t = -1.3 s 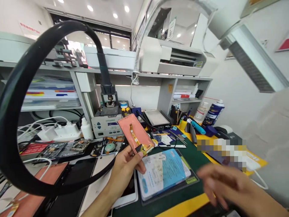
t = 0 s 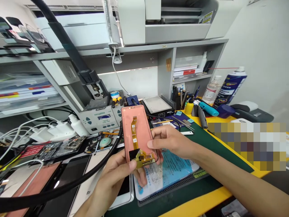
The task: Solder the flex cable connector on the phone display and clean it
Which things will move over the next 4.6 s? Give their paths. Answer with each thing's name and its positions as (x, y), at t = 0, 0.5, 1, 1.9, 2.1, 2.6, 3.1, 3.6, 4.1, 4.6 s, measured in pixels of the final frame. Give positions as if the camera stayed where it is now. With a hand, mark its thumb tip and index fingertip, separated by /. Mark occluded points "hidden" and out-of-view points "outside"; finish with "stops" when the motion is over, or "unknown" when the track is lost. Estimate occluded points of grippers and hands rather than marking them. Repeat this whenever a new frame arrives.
copper-backed phone display with flex cable: (138, 136) (142, 131) (142, 129) (142, 130) (139, 146) (140, 149) (154, 158) (144, 173) (148, 174) (149, 173)
left hand: (138, 159)/(147, 161) (129, 146)/(142, 156) (144, 153)/(142, 151) (136, 156)/(139, 155) (126, 145)/(131, 145) (112, 140)/(112, 130) (154, 170)/(163, 142) (138, 186)/(149, 158) (143, 183)/(152, 164) (149, 183)/(157, 162)
right hand: (146, 145)/(150, 150) (150, 142)/(152, 145) (148, 139)/(152, 144) (148, 140)/(153, 144) (150, 154)/(155, 156) (152, 139)/(159, 146) (154, 129)/(157, 144) (158, 151)/(158, 151) (173, 106)/(171, 107) (169, 115)/(170, 113)

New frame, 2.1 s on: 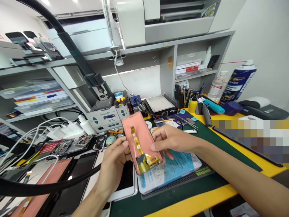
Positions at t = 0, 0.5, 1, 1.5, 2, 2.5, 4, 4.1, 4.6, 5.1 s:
copper-backed phone display with flex cable: (141, 143) (142, 146) (155, 155) (146, 169) (150, 169) (151, 169) (153, 167) (152, 166) (150, 170) (143, 166)
black soldering iron: (140, 105) (140, 105) (140, 105) (140, 105) (140, 105) (140, 105) (140, 105) (140, 105) (140, 105) (145, 109)
left hand: (129, 142)/(134, 142) (116, 138)/(116, 129) (155, 165)/(163, 140) (141, 180)/(150, 154) (145, 178)/(153, 160) (150, 178)/(158, 158) (152, 170)/(157, 155) (151, 172)/(158, 156) (150, 182)/(153, 161) (144, 181)/(145, 159)
right hand: (151, 150)/(156, 152) (153, 137)/(161, 143) (155, 127)/(158, 141) (160, 148)/(161, 148) (175, 105)/(173, 105) (172, 114)/(173, 112) (174, 113)/(176, 110) (175, 112)/(176, 110) (178, 98)/(175, 106) (138, 110)/(141, 110)

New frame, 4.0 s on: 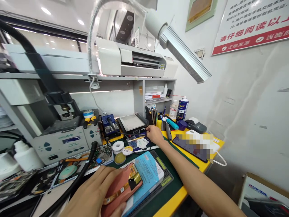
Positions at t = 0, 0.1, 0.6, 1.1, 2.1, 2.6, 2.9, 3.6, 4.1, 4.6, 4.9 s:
copper-backed phone display with flex cable: (121, 190) (121, 190) (118, 193) (111, 192) (111, 190) stops
black soldering iron: (114, 125) (114, 125) (114, 125) (117, 129) (137, 123) (135, 140) stops
left hand: (120, 194)/(127, 175) (119, 196)/(127, 176) (117, 208)/(122, 181) (110, 209)/(113, 183) (112, 201)/(116, 180) (110, 193)/(116, 179) (111, 198)/(121, 170) (110, 198)/(122, 174) (111, 198)/(121, 177) unknown
right hand: (145, 131)/(146, 128) (145, 130)/(146, 128) (144, 119)/(143, 125) (110, 130)/(113, 130) (135, 122)/(134, 122) (130, 139)/(130, 145) (126, 149)/(129, 151) stops

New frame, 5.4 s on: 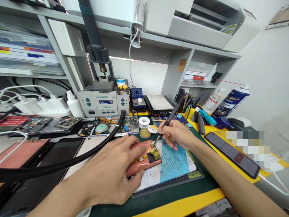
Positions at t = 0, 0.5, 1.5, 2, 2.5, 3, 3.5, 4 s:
left hand: (140, 169)/(151, 150) (140, 169)/(150, 155) (140, 169)/(149, 157) (140, 169)/(148, 158) unknown

